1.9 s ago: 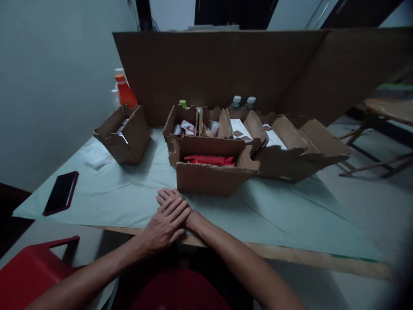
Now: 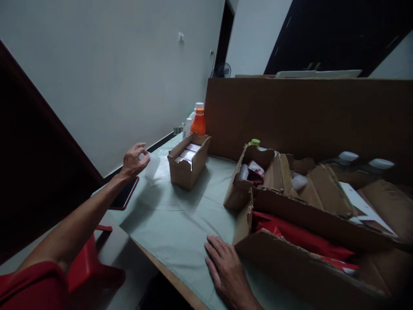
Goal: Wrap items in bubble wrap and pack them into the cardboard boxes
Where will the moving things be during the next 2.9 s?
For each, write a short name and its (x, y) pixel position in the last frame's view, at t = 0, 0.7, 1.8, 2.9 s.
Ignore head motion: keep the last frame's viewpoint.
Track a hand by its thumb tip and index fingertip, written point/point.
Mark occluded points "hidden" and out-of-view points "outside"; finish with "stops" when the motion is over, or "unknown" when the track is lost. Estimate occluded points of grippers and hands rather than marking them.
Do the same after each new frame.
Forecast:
bubble wrap sheet: (151, 166) (200, 298) outside outside
left hand: (148, 157)/(151, 157) (207, 257)/(195, 248) (209, 280)/(201, 247) (215, 273)/(215, 235)
right hand: (210, 257)/(203, 245) outside/(218, 262) outside outside/(291, 309)

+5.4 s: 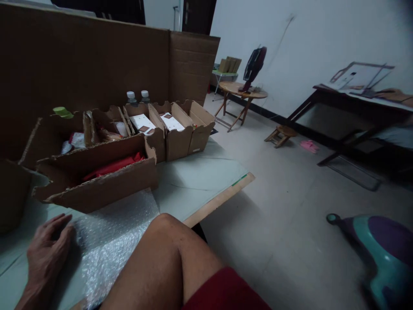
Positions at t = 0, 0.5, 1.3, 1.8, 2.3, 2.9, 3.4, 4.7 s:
bubble wrap sheet: (116, 241) (116, 241) (133, 238) (131, 240) (133, 239) (137, 235) (98, 258) (74, 247)
left hand: (73, 223)/(73, 219) (70, 220)/(73, 214) (113, 251)/(120, 240) outside/(107, 267) (91, 272)/(97, 276) (96, 258)/(95, 262) (56, 244)/(61, 224) (65, 278)/(71, 268)

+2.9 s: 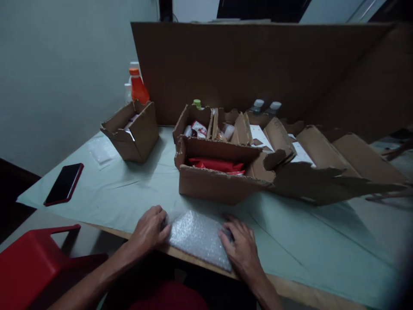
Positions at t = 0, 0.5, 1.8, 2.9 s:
bubble wrap sheet: (197, 236) (167, 226) (161, 205) (159, 206)
left hand: (165, 223)/(163, 225) (153, 193)/(160, 182) (150, 221)/(153, 216) (151, 207)/(154, 200)
right hand: (222, 229)/(221, 229) (186, 249)/(183, 222) (172, 220)/(175, 226) (167, 221)/(159, 211)

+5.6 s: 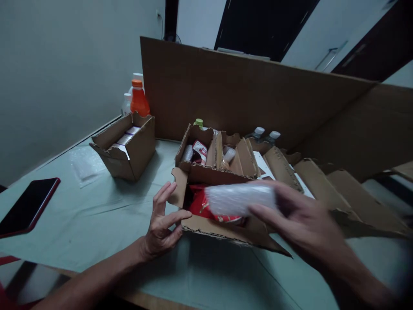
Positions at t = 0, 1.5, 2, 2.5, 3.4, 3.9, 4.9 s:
cardboard box of red snack packets: (223, 211) (221, 205) (242, 274) (209, 241) (129, 194) (135, 187) (162, 152)
bubble wrap sheet: (239, 200) (123, 217) (123, 217) (123, 217) (123, 217) (123, 217) hidden
left hand: (181, 218)/(192, 214) (189, 219)/(184, 197) (186, 277)/(186, 256) (169, 262)/(165, 247) (126, 269)/(114, 241) (131, 253)/(118, 226) (167, 200)/(160, 181)
right hand: (232, 197)/(231, 188) (253, 236)/(256, 222) (260, 294)/(258, 291) (232, 268)/(232, 255) (162, 196)/(164, 181) (161, 207)/(164, 185) (174, 203)/(168, 197)

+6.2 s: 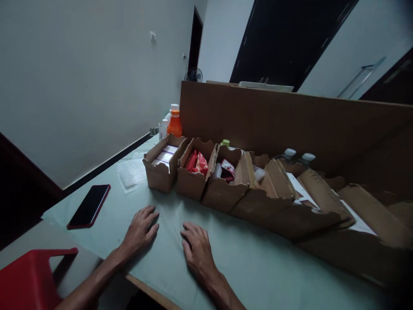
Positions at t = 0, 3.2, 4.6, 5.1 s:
bubble wrap sheet: (132, 173) (149, 212) (234, 304) (234, 303)
left hand: (154, 223)/(158, 215) (143, 224)/(146, 209) outside/(190, 271) (204, 290)/(209, 288)
right hand: (184, 242)/(177, 237) (280, 309)/(275, 285) (271, 299)/(267, 287) outside/(226, 301)

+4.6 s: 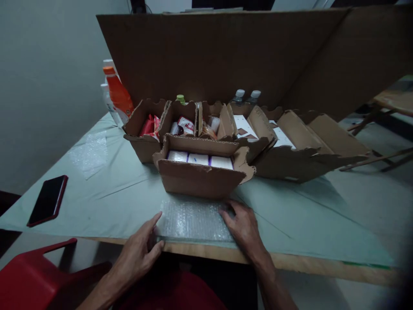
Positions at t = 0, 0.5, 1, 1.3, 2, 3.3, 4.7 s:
cardboard box of white and purple packs: (201, 169) (201, 169) (201, 169) (201, 169) (201, 169) (201, 169) (94, 183)
bubble wrap sheet: (194, 220) (197, 220) (193, 226) (199, 226) (211, 187) (203, 157) (92, 170)
left hand: (158, 237)/(159, 213) (174, 221)/(180, 219) (165, 220)/(159, 217) (168, 220)/(166, 209) (154, 194)/(161, 192) (194, 153)/(183, 161) (80, 213)/(68, 205)
right hand: (224, 209)/(223, 203) (199, 228)/(191, 221) (225, 221)/(225, 215) (231, 231)/(231, 213) (269, 213)/(261, 203) (222, 159)/(221, 168) (131, 171)/(132, 150)

